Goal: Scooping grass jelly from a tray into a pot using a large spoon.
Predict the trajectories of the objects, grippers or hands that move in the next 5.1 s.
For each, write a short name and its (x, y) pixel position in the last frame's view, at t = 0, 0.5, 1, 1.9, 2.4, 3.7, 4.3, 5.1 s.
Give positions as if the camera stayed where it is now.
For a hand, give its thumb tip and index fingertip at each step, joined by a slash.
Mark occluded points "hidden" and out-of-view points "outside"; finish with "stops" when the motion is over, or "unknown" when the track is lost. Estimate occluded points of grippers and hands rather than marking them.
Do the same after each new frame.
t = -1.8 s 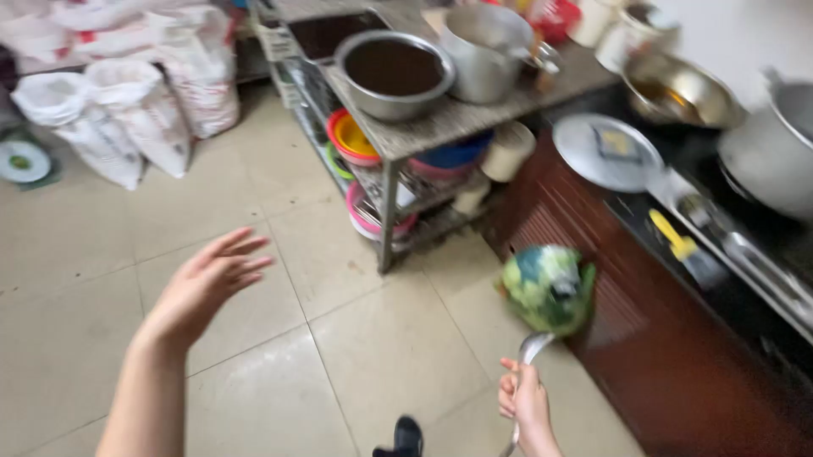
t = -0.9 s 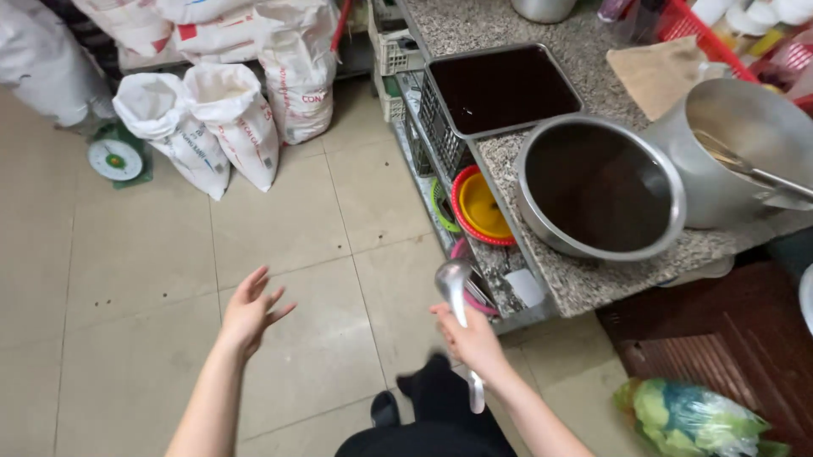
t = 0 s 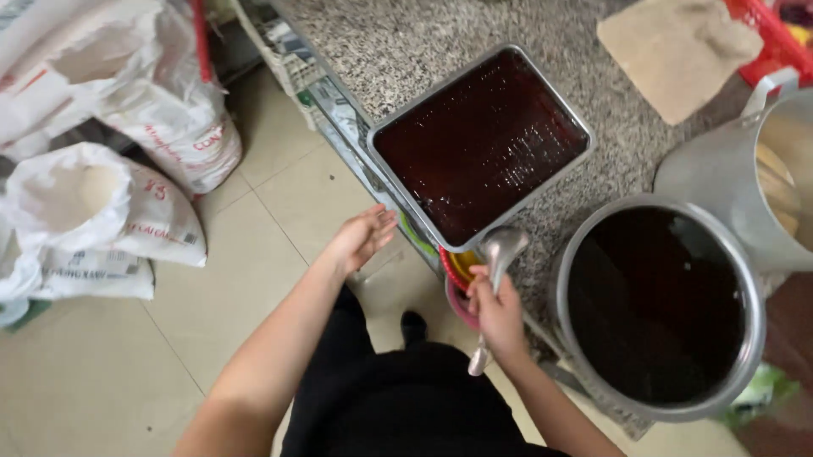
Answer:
large metal spoon: (492, 294) (506, 283) (550, 251) (559, 43) (579, 155) (536, 121) (542, 137) (520, 117)
rectangular metal tray of grass jelly: (480, 146) (507, 146) (471, 127) (343, 17) outside outside outside outside
small two-handled metal pot: outside outside outside (525, 2) (540, 80) (568, 150) stops
left hand: (380, 227)/(380, 204) (452, 218)/(448, 215) (404, 177)/(417, 176) (266, 117)/(270, 107) (294, 55)/(304, 53) outside (434, 6)/(435, 6) outside
right hand: (481, 281)/(472, 271) (497, 267)/(490, 258) (544, 236)/(538, 225) (534, 47)/(540, 52) (550, 155)/(557, 155) (522, 136)/(526, 132) (522, 154)/(530, 153) (507, 137)/(515, 134)

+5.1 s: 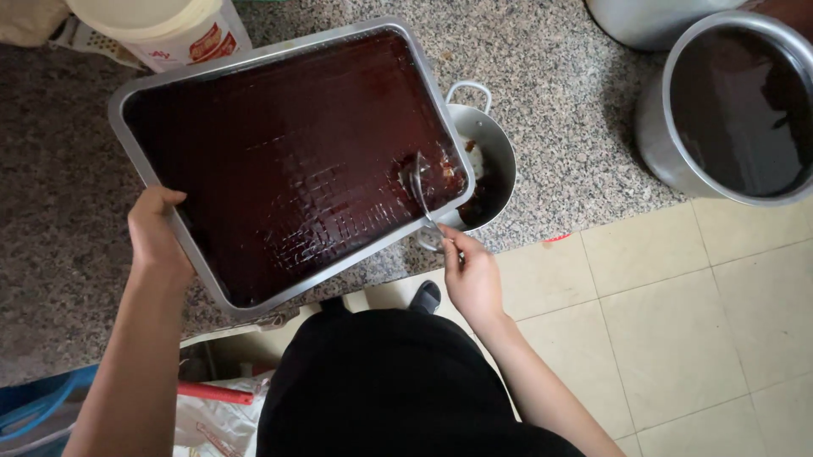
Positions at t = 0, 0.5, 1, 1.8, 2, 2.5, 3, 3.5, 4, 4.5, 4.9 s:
large metal spoon: (424, 211) (468, 212) (436, 144) (461, 215) (425, 224) (465, 213) (475, 166) (404, 82) (414, 114) (431, 141) (395, 93)
rectangular metal tray of grass jelly: (292, 165) (289, 164) (288, 176) (291, 171) (298, 171) (291, 172) (299, 174) (299, 178) (306, 175) stops
left hand: (170, 195)/(178, 199) (151, 178)/(176, 171) (146, 170)/(173, 192) (144, 179)/(179, 184) (144, 179)/(177, 175) (144, 179)/(180, 178) (146, 176)/(178, 185) (167, 172)/(193, 188) (163, 175)/(191, 194) (167, 175)/(193, 190) (166, 175)/(189, 201)
right hand: (448, 246)/(442, 229) (480, 245)/(476, 232) (441, 166)/(441, 161) (468, 255)/(464, 246) (450, 267)/(445, 251) (482, 252)/(480, 239) (478, 204)/(473, 197) (413, 116)/(419, 99) (418, 145)/(423, 125) (434, 181)/(440, 159) (398, 123)/(403, 104)

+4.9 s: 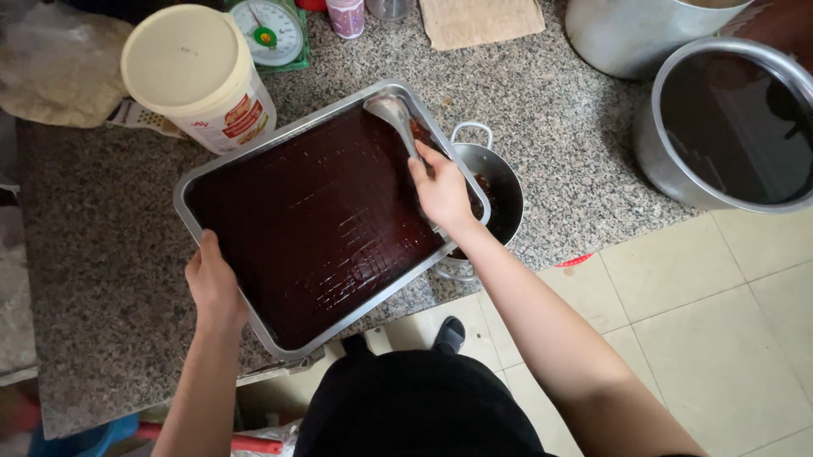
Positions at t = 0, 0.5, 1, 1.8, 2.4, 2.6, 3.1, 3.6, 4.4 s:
large metal spoon: (405, 135) (434, 190) (454, 240) (481, 250) (449, 194) (442, 189) (483, 249) (464, 253) (441, 258)
rectangular metal tray of grass jelly: (330, 217) (335, 218) (341, 225) stops
left hand: (204, 228)/(224, 250) (207, 231)/(231, 251) (215, 237)/(233, 255) (213, 250)/(234, 258) (217, 250)/(236, 261) stops
right hand: (410, 162)/(413, 143) (441, 224)/(442, 199) (468, 279)/(462, 253) (499, 294)/(493, 269) (461, 227)/(455, 218) (453, 219)/(446, 210) (493, 285)/(488, 271) (483, 295)/(476, 280) (457, 289)/(450, 279)

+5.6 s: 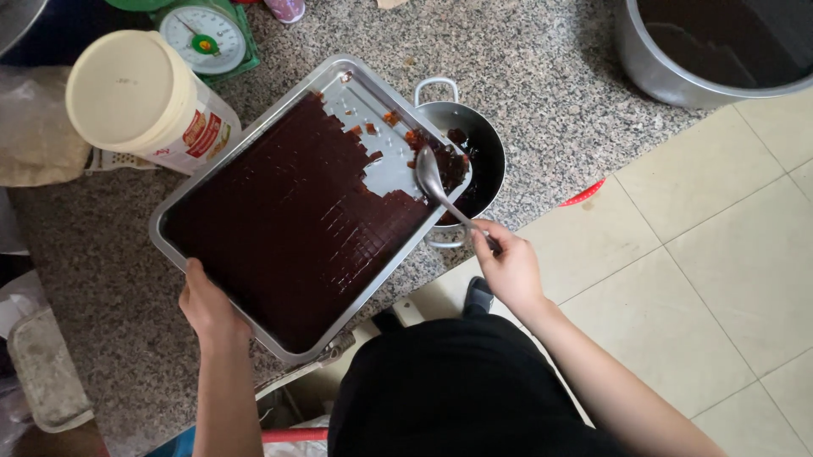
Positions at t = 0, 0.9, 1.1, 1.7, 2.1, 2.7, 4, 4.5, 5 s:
large metal spoon: (447, 203) (411, 183) (362, 149) (343, 161) (376, 199) (409, 231) (435, 208) (452, 193) (421, 211)
left hand: (189, 261)/(211, 262) (184, 261)/(212, 273) (182, 263)/(209, 275) (185, 259)/(214, 275) (190, 263)/(217, 273) (188, 264)/(217, 275) (187, 269)/(215, 283) stops
right hand: (474, 237)/(467, 226) (438, 210)/(427, 206) (384, 178)/(374, 170) (363, 187)/(357, 174) (394, 226)/(386, 209) (433, 260)/(422, 240) (468, 236)/(459, 224) (487, 223)/(479, 211) (459, 240)/(453, 229)

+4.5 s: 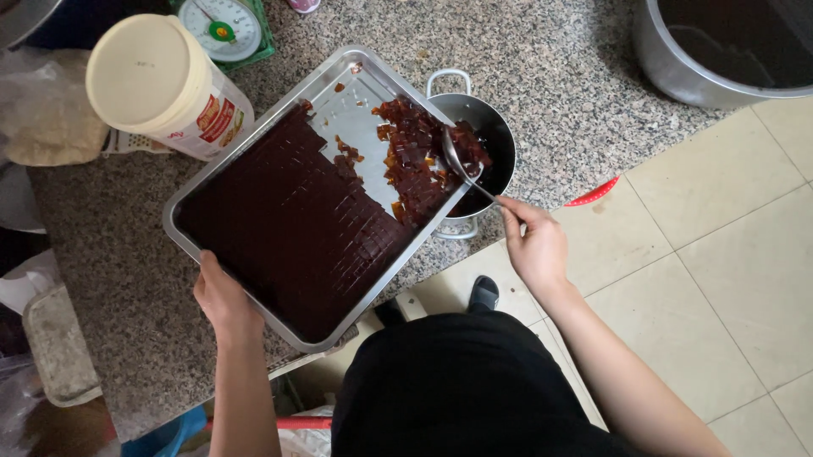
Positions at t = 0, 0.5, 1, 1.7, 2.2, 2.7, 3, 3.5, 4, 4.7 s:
large metal spoon: (470, 182) (438, 198) (447, 199) (480, 181) (385, 261) (340, 149) (341, 158) (374, 199) (409, 231) (444, 235)
right hand: (505, 213)/(498, 200) (476, 229)/(471, 217) (484, 227)/(478, 217) (508, 215)/(504, 202) (422, 272)/(413, 268) (361, 171)/(358, 174) (361, 176)/(358, 182) (396, 221)/(395, 219) (442, 257)/(437, 249) (486, 251)/(481, 243)

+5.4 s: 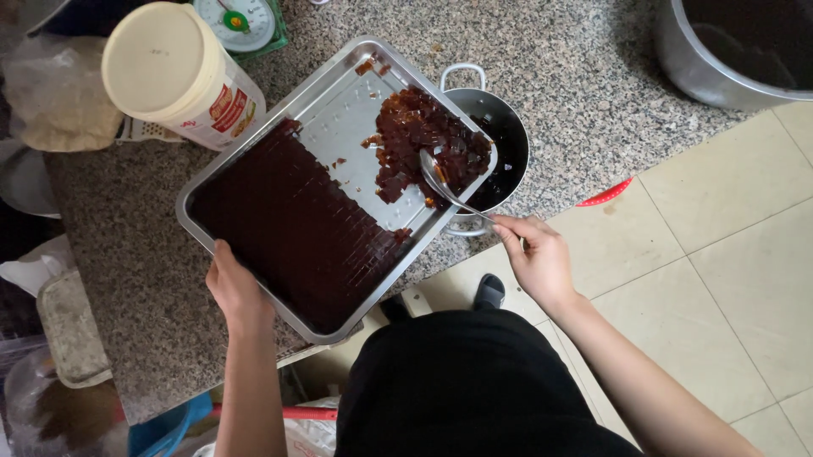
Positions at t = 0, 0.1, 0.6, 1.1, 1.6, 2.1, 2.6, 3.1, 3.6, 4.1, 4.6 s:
large metal spoon: (457, 202) (459, 196) (481, 179) (441, 209) (471, 193) (490, 177) (403, 217) (437, 195) (476, 185) (469, 163) (392, 91)
right hand: (495, 227)/(491, 218) (498, 222)/(492, 214) (516, 209)/(512, 198) (480, 237)/(478, 227) (503, 219)/(501, 208) (524, 211)/(523, 199) (445, 242)/(440, 235) (467, 222)/(465, 214) (506, 215)/(505, 206) (489, 194)/(486, 195) (407, 117)/(403, 129)

